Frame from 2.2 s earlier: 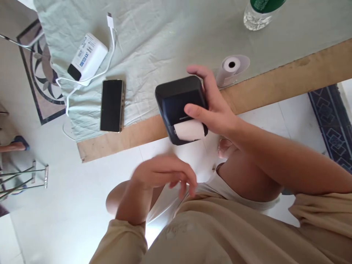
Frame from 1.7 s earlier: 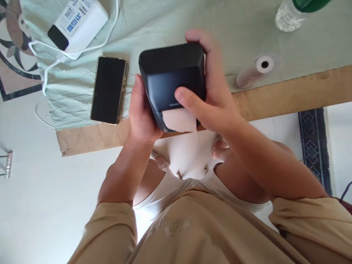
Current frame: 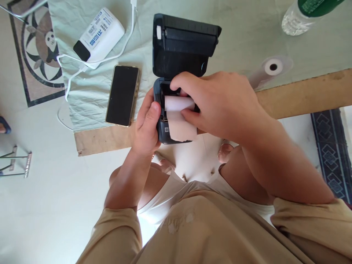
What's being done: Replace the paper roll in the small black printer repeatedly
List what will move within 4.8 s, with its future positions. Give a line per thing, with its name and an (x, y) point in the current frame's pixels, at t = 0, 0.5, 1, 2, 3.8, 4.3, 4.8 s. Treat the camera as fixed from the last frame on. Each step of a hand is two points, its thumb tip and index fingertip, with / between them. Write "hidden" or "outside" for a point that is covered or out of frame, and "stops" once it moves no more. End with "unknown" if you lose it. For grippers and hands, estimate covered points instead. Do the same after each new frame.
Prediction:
small black printer: hidden (168, 95) (170, 96) (171, 97) (175, 96) (169, 105) (171, 103)
thin paper roll with wide black core: (180, 106) (224, 62) (215, 74) stops
white paper roll with narrow core: (267, 73) (267, 73) (267, 73) (209, 41) (177, 113) (175, 133) (177, 130)
right hand: (187, 111)/(178, 95) (211, 74)/(215, 65) (269, 55)/(270, 23) (225, 56)/(207, 22) unknown

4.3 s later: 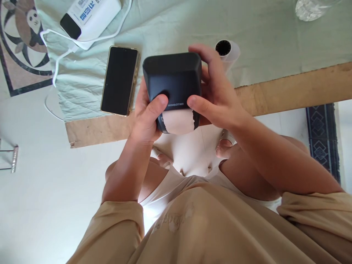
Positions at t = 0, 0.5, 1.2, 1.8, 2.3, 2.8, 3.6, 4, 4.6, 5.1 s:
small black printer: (173, 88) (175, 86) (178, 81) (186, 81) (173, 84) (178, 83) (177, 96) (179, 96) (178, 76) (179, 86)
thin paper roll with wide black core: (224, 55) (224, 55) (224, 55) (224, 55) (224, 55) (224, 55) (191, 57) (184, 73) (180, 94) (184, 115)
white paper roll with narrow core: (179, 121) (181, 119) (180, 96) (189, 96) outside (280, 36) stops
left hand: (162, 92)/(166, 76) (150, 78)/(165, 73) (148, 79)/(166, 75) (168, 95)/(176, 66) (144, 78)/(164, 71) (151, 75)/(170, 67) (156, 77)/(168, 68) (160, 82)/(166, 67) (171, 93)/(167, 73) (180, 108)/(168, 75)
right hand: (187, 107)/(184, 52) (183, 97)/(184, 52) (195, 65)/(202, 55) (198, 98)/(187, 86) (316, 11)/outside (239, 56)/(242, 21) (190, 82)/(170, 48) (201, 83)/(183, 81) (191, 94)/(188, 87) (198, 73)/(191, 59)

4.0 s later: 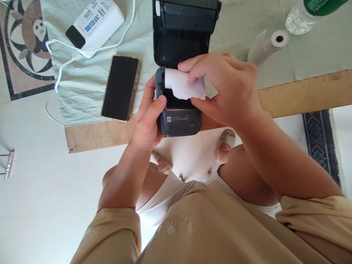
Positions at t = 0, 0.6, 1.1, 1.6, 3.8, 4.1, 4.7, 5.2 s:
small black printer: (178, 103) (177, 84) (178, 94) (178, 95) (181, 94) (177, 94) (181, 87) (177, 95)
thin paper roll with wide black core: (183, 82) (179, 102) (183, 122) (182, 124) (184, 121) (180, 119) (184, 99) (215, 66)
left hand: (160, 91)/(166, 76) (170, 100)/(167, 82) (179, 114)/(167, 83) (170, 100)/(169, 86) (153, 85)/(171, 86) (155, 85)/(168, 84) (159, 86)/(174, 85) (154, 85)/(171, 85)
right hand: (199, 91)/(182, 89) (190, 103)/(187, 96) (196, 83)/(189, 70) (184, 112)/(181, 68) (221, 154)/(217, 137) (188, 109)/(188, 88) (195, 87)/(194, 87) (230, 73)/(215, 51)

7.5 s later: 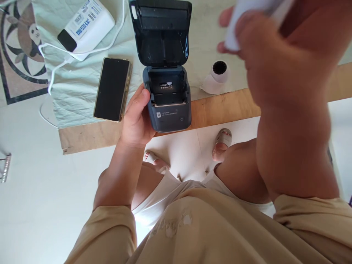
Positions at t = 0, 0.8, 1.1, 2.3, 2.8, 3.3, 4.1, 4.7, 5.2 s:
small black printer: (167, 89) (165, 96) (160, 85) (167, 94) (165, 97) (165, 91) (166, 87) (162, 90) (168, 91)
white paper roll with narrow core: (256, 16) (164, 89) (162, 100) (178, 120) (172, 125) (172, 117) (169, 95) (184, 71) (243, 53)
left hand: (139, 81)/(162, 84) (141, 84)/(160, 86) (149, 92)/(155, 85) (168, 127)/(147, 71) (156, 106)/(157, 81) (136, 84)/(159, 80) (140, 88)/(164, 87) (138, 90)/(160, 83) (134, 87)/(162, 86)
right hand: (224, 36)/(215, 10) (175, 88)/(171, 94) (167, 114)/(171, 121) (180, 103)/(174, 88) (169, 113)/(172, 64) (176, 90)/(175, 59) (174, 71)/(172, 68) (181, 100)/(172, 72) unknown

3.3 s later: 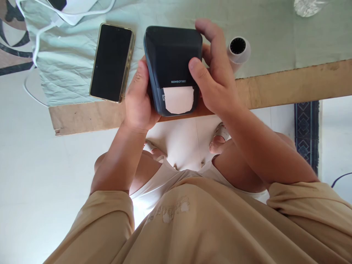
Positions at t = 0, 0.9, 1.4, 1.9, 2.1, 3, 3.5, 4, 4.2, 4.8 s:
thin paper roll with wide black core: (237, 52) (237, 52) (237, 52) (237, 52) (237, 52) (236, 32) (237, 20) (182, 59) (175, 68) (181, 84)
white paper roll with narrow core: (179, 100) (179, 72) (200, 39) (264, 32) (276, 31) hidden hidden (279, 27) stops
left hand: (142, 53)/(169, 53) (148, 57)/(173, 63) (145, 61)/(169, 58) (141, 56)/(171, 62) (151, 60)/(171, 62) (153, 62)/(173, 60) (150, 59)/(171, 60) (153, 55)/(170, 58) (152, 58)/(171, 60) (174, 93)/(165, 56)
right hand: (188, 66)/(189, 28) (190, 40)/(185, 39) (195, 76)/(188, 40) unknown

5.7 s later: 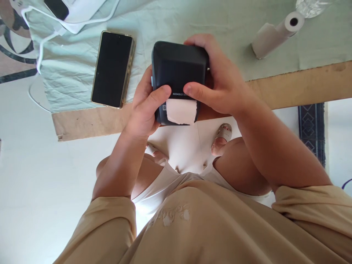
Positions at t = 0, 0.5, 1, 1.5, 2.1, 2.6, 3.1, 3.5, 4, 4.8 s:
small black printer: (179, 79) (179, 78) (180, 76) (184, 73) (175, 84) (171, 72) (170, 73) (172, 72) (173, 74) (173, 64)
thin paper roll with wide black core: (181, 111) (182, 110) (181, 105) (186, 82) (224, 41) (228, 49) (218, 63) (218, 63) (218, 63) hidden
white paper roll with narrow core: (281, 33) (281, 33) (281, 33) (281, 33) (281, 33) (281, 33) (281, 33) (301, 8) (200, 29) (170, 82)
left hand: (167, 81)/(173, 70) (144, 60)/(174, 60) (142, 58)/(172, 64) (149, 65)/(179, 64) (151, 60)/(170, 68) (140, 59)/(170, 65) (149, 72)/(162, 78) (151, 71)/(163, 73) (156, 68)/(162, 62) (156, 79)/(159, 58)
right hand: (182, 93)/(180, 53) (191, 92)/(179, 47) (196, 87)/(191, 29) (213, 44)/(209, 52) (237, 48)/(224, 10) (215, 71)/(219, 49) (271, 35)/outside (287, 34)/outside (191, 75)/(189, 35) (175, 97)/(180, 109)

